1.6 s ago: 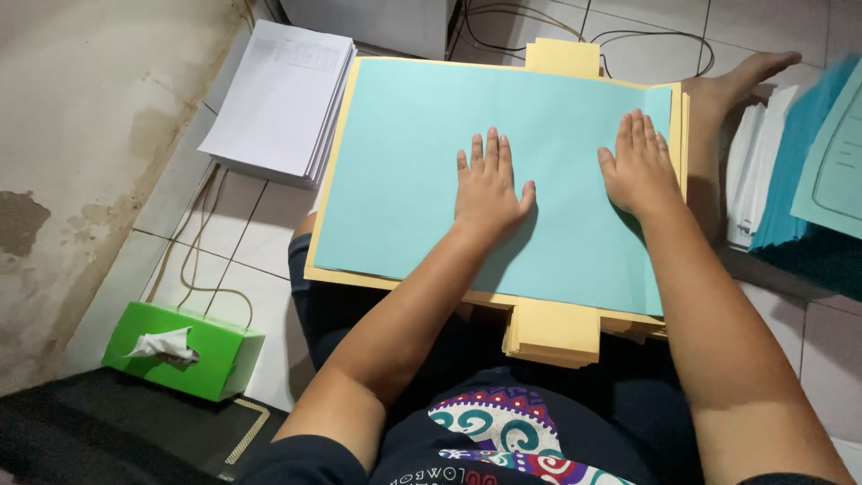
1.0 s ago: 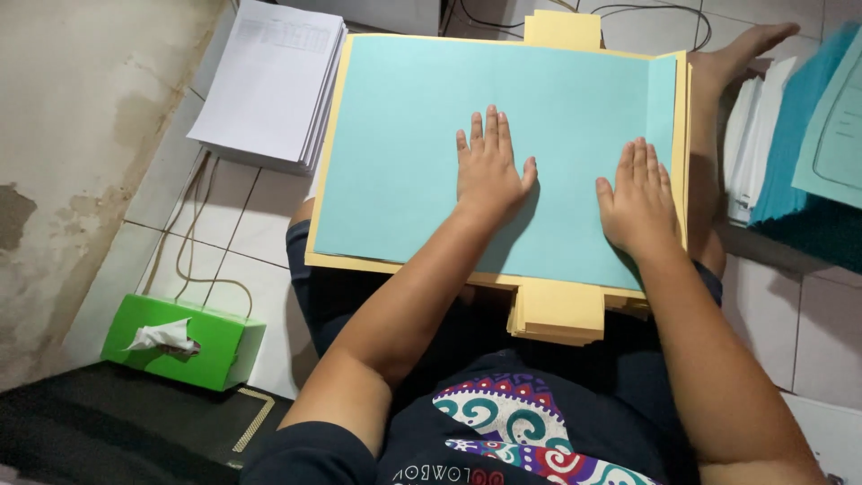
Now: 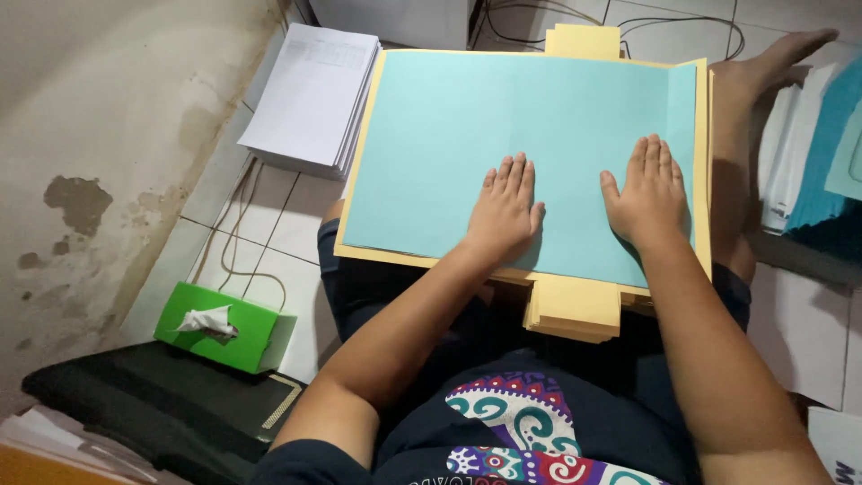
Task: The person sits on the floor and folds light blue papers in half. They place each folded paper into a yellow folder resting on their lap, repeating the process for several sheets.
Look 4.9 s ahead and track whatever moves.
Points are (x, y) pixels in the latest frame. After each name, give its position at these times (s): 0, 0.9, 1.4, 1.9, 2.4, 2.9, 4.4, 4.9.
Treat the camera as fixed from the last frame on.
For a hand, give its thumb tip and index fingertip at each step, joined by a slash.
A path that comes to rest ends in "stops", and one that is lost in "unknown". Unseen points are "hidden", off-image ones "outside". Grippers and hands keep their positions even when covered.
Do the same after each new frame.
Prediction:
light blue printed paper folder: (850, 155) (850, 155) (850, 155) outside outside outside (596, 168) (596, 164)
left hand: (542, 200)/(530, 161) (538, 215)/(536, 177) (652, 237)/(660, 200) (757, 192)/(756, 189) outside (845, 133)/(812, 154) (515, 216)/(516, 162) (515, 220)/(514, 164)
right hand: (604, 174)/(642, 146) (608, 179)/(642, 149) (691, 271)/(691, 243) (853, 228)/outside outside outside (663, 222)/(684, 185) (662, 222)/(683, 187)

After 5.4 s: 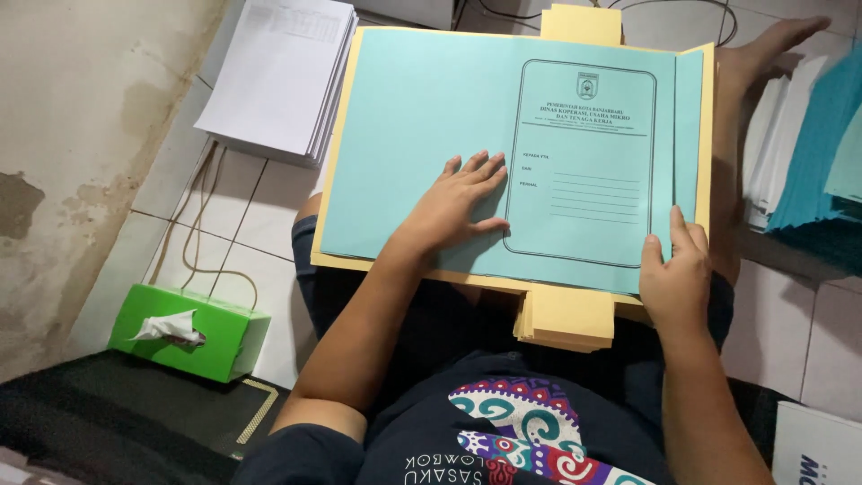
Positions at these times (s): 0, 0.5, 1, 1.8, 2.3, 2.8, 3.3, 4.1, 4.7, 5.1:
light blue printed paper folder: (586, 164) (588, 154) (579, 164) (511, 159) (510, 161) (516, 156) (505, 158) (503, 156) (520, 158) (527, 153)
left hand: (506, 228)/(506, 169) (507, 224)/(506, 167) (506, 224)/(504, 167) (381, 160)/(400, 130) (520, 134)/(520, 98) (525, 134)/(518, 99) (535, 147)/(518, 98) (534, 142)/(516, 95) (517, 234)/(509, 193) (540, 67)/(522, 30)
right hand: (655, 237)/(681, 207) (687, 192)/(663, 175) (691, 176)/(668, 184) (465, 241)/(478, 190) (467, 238)/(486, 184) (592, 215)/(641, 186) (628, 189)/(658, 154) (627, 132)/(656, 100) (623, 194)/(657, 163) (627, 197)/(664, 160)

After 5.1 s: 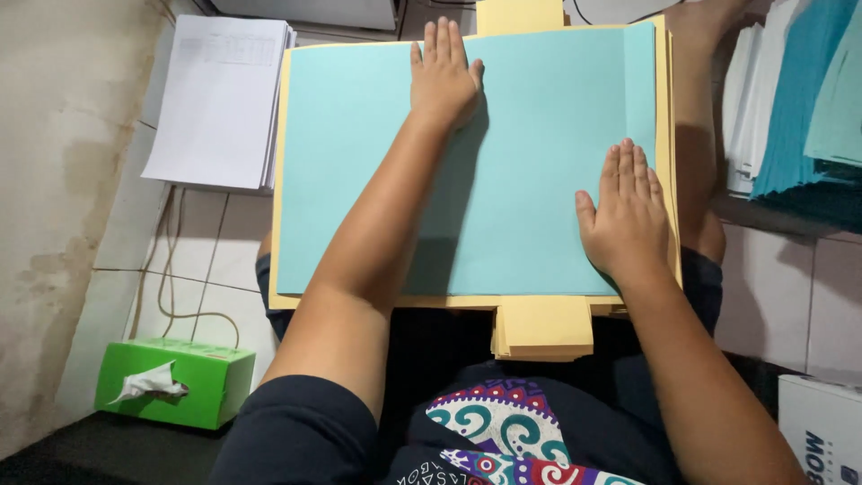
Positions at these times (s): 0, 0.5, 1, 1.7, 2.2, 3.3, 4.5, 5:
light blue printed paper folder: (469, 164) (459, 160) (452, 161) (396, 161) stops
light blue printed paper folder: (838, 94) (838, 94) (838, 94) (838, 94) outside outside (487, 170) (486, 183)
left hand: (477, 65)/(453, 28) (494, 196)/(479, 155) (494, 194)/(469, 149) (549, 173)/(534, 146) (776, 163)/(829, 117) outside (446, 228)/(438, 170) (451, 252)/(442, 174)
right hand: (582, 194)/(616, 149) (497, 158)/(520, 111) (592, 181)/(617, 136) (693, 190)/(683, 167) outside outside (606, 217)/(638, 166) (605, 222)/(633, 171)

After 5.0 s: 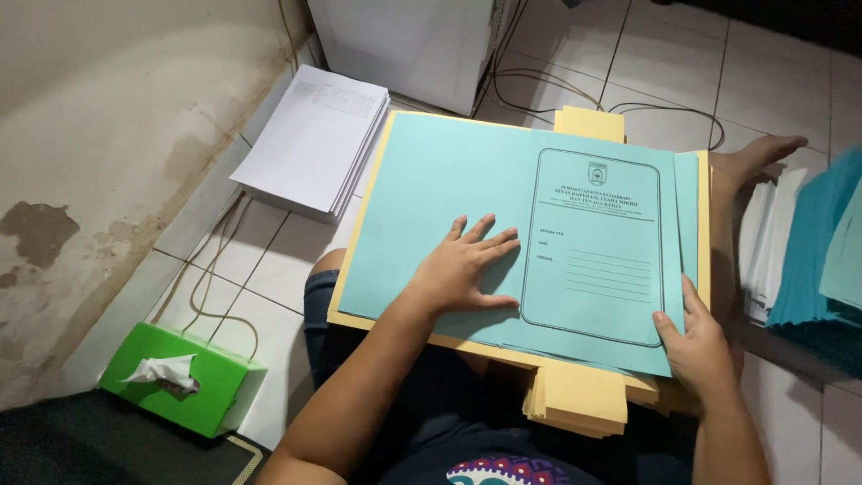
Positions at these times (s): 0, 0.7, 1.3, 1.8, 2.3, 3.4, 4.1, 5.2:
light blue printed paper folder: (595, 249) (593, 250) (590, 249) (595, 245) (611, 233) (514, 238) stops
left hand: (513, 309)/(518, 240) (512, 312)/(520, 242) (510, 314)/(516, 243) (511, 312)/(516, 245) (512, 306)/(516, 242) (534, 215)/(535, 192) (535, 229)/(536, 200) (545, 234)/(538, 194)
right hand: (657, 313)/(684, 276) (653, 315)/(683, 279) (668, 299)/(667, 278) (686, 275)/(661, 265) (701, 255)/(682, 265) (501, 292)/(505, 253) (661, 310)/(677, 283) (628, 256)/(650, 223)

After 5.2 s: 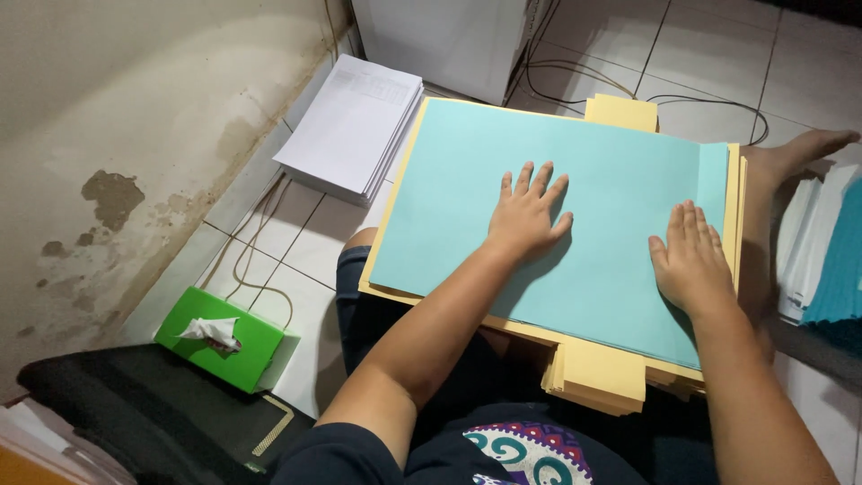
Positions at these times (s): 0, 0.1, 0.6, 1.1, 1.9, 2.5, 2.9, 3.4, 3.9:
left hand: (570, 215)/(565, 176) (569, 214)/(565, 177) (571, 216)/(564, 175) (567, 216)/(562, 178) (572, 131)/(557, 106) (573, 266)/(564, 226) (564, 265)/(560, 224) outside/(550, 462) (601, 354)/(607, 334)
right hand: (654, 239)/(680, 208) (652, 257)/(677, 225) (662, 169)/(686, 143) (653, 224)/(682, 198) (647, 241)/(676, 214) (612, 253)/(641, 223) (625, 289)/(667, 259) (629, 285)/(678, 254) (626, 283)/(670, 258)

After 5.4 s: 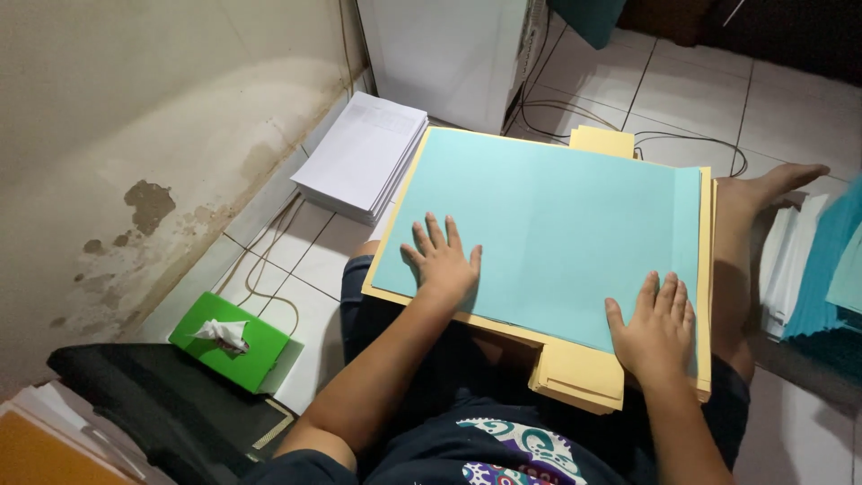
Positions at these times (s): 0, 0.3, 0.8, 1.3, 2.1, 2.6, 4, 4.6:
light blue printed paper folder: (849, 276) (849, 276) (849, 276) (849, 276) outside outside (581, 241) (584, 249)
left hand: (480, 250)/(447, 223) (584, 316)/(575, 285) (532, 294)/(540, 266) (624, 289)/(623, 285) (846, 291)/(850, 275) outside (521, 250)/(527, 221) (524, 257)/(528, 223)
right hand: (607, 301)/(653, 280) (606, 300)/(653, 278) (610, 301)/(654, 280) (778, 335)/(780, 311) outside outside (645, 300)/(671, 264) (651, 301)/(675, 268)

